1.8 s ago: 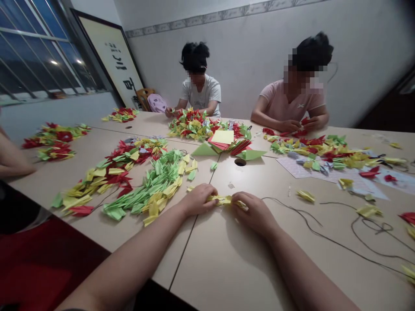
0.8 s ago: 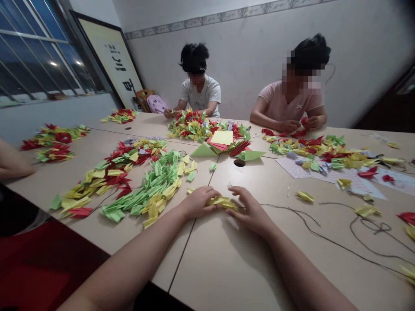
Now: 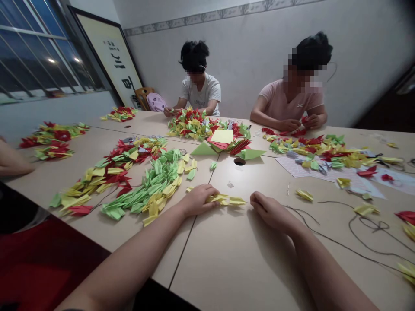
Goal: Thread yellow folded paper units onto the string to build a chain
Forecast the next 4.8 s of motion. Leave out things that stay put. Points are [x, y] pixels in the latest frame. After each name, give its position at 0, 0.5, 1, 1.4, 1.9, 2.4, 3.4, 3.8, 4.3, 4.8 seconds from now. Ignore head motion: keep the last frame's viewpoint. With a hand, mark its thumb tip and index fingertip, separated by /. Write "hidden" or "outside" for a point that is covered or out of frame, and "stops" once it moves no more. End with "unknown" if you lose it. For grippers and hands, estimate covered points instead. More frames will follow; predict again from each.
thin dark string: [249, 203] [253, 204] [291, 210] [291, 210] [290, 214] [290, 214] [290, 216] [240, 206] [245, 210] [236, 207]
yellow folded paper unit: [236, 201] [241, 202] [239, 203] [235, 201] [232, 202] [230, 201] [225, 203] hidden hidden hidden
right hand: [254, 203]/[255, 207] [258, 204]/[260, 208] [244, 207]/[241, 201] [242, 204]/[241, 208] [238, 201]/[240, 209] [236, 201]/[238, 208] [229, 204]/[231, 211] [244, 207]/[244, 216] [250, 213]/[254, 221] [239, 208]/[236, 213]

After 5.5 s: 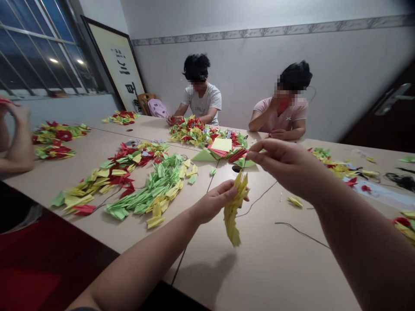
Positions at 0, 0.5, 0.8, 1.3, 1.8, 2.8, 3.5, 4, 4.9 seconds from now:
yellow folded paper chain: [233, 208] [246, 199] [258, 192] [261, 194] [260, 191] [250, 181] [247, 195] [254, 197] [254, 198]
thin dark string: [245, 159] [275, 143] [285, 138] [292, 139] [276, 147] [264, 152] [276, 148] [275, 160] [261, 166]
left hand: [238, 189]/[245, 189] [239, 211]/[249, 195] [259, 234]/[260, 206] [260, 232]/[264, 223] [271, 202]/[263, 180] [269, 184]/[263, 174] [262, 196]/[252, 173] [265, 207]/[248, 190] [260, 214]/[252, 205]
right hand: [247, 154]/[249, 162] [279, 137]/[276, 147] [289, 128]/[289, 138] [296, 129]/[296, 139] [280, 136]/[278, 147] [271, 144]/[272, 154] [282, 134]/[277, 145] [279, 137]/[282, 149] [265, 147]/[255, 140]

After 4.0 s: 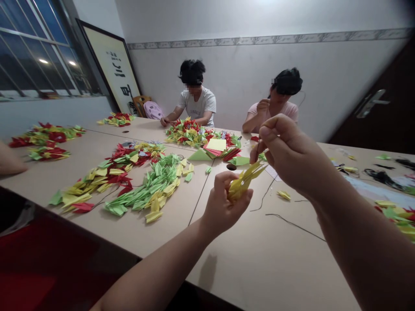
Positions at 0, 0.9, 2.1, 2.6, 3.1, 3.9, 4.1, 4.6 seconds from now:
yellow folded paper chain: [241, 184] [242, 185] [236, 191] [234, 201] [235, 202] [237, 216] [237, 214] [221, 212]
thin dark string: [257, 151] [246, 156] [243, 156] [247, 153] [265, 160] [272, 208] [272, 211] [272, 213]
left hand: [251, 193]/[238, 179] [248, 201]/[241, 193] [246, 192]/[240, 186] [230, 182]/[247, 187] [231, 197]/[244, 207] [229, 225]/[231, 209] [233, 227]/[234, 205] [258, 223]/[252, 220]
right hand: [259, 132]/[262, 142] [248, 140]/[241, 135] [247, 143]/[242, 145] [252, 138]/[252, 144] [271, 148]/[273, 154] [278, 202]/[279, 208] [277, 206]/[278, 211] [279, 208]/[278, 214]

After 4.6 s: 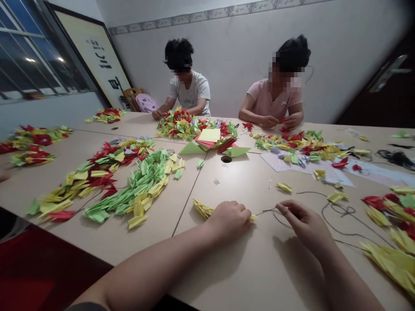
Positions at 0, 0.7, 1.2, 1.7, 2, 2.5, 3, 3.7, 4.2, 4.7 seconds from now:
yellow folded paper chain: [213, 213] [232, 217] [231, 218] [229, 216] [228, 214] [233, 218] [232, 218] [209, 214] [206, 213] [204, 211]
thin dark string: [269, 211] [270, 215] [271, 216] [272, 215] [271, 216] stops
left hand: [253, 223]/[247, 219] [233, 234]/[235, 199] [214, 221]/[216, 214] [211, 216]/[213, 216] [220, 229]/[222, 203] [235, 222]/[231, 216] [230, 221]/[228, 219] [248, 225]/[240, 225] [244, 223]/[240, 220] [243, 221]/[241, 221]
right hand: [277, 206]/[277, 211] [277, 211]/[278, 218] [277, 213]/[278, 218] [278, 214]/[280, 221] [277, 215]/[278, 221] [277, 214]/[278, 220] [277, 214]/[279, 220] [277, 214]/[278, 221] [278, 215]/[281, 223] [280, 217]/[283, 225]

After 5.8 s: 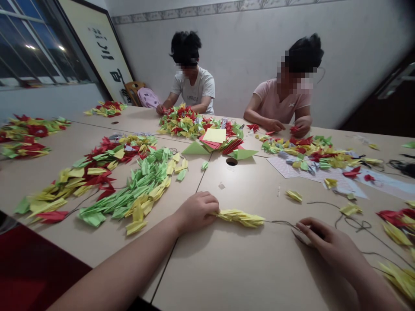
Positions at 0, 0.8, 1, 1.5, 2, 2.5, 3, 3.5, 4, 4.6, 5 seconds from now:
yellow folded paper chain: [239, 218] [234, 223] [242, 235] [244, 233] [247, 230] [249, 231] [246, 225] [245, 224] [245, 224] [245, 224] [241, 219]
thin dark string: [284, 223] [286, 217] [280, 210] [233, 180] [226, 190] [212, 189] [205, 191] [213, 193] [214, 193] [192, 201] [171, 197]
left hand: [216, 214]/[218, 216] [218, 241]/[224, 223] [228, 254]/[235, 240] [235, 250]/[247, 243] [220, 204]/[225, 189] [209, 199]/[207, 186] [199, 192]/[197, 181] [212, 196]/[214, 195] [211, 196]/[212, 197] [180, 176]/[175, 171] [215, 203]/[216, 204]
right hand: [297, 225]/[298, 230] [297, 218]/[299, 222] [287, 206]/[289, 211] [228, 173]/[228, 177] [244, 191]/[241, 187] [254, 240]/[249, 219] [257, 237]/[250, 223] [255, 235]/[250, 222] [255, 234]/[250, 222] [255, 235]/[249, 222] [240, 222]/[236, 210]

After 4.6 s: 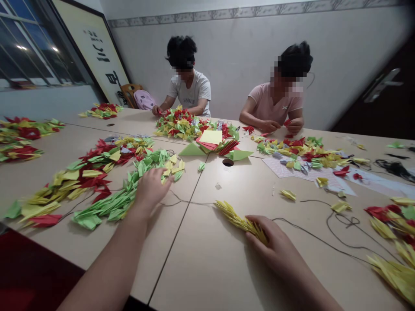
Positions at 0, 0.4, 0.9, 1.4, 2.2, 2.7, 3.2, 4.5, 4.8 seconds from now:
yellow folded paper chain: [241, 222] [237, 218] [217, 208] [221, 209] [236, 221] [244, 231] [243, 226] [238, 229] [224, 217]
thin dark string: [189, 202] [168, 198] [165, 199] stops
left hand: [176, 177]/[171, 172] [212, 203]/[213, 204] [208, 202]/[210, 205] stops
right hand: [251, 233]/[245, 221] [236, 221]/[232, 209] [222, 209]/[222, 213] [223, 211]/[222, 212] [247, 232]/[241, 227] [261, 246]/[261, 230] [263, 243]/[266, 251] [249, 238]/[251, 239] [227, 225]/[230, 218]

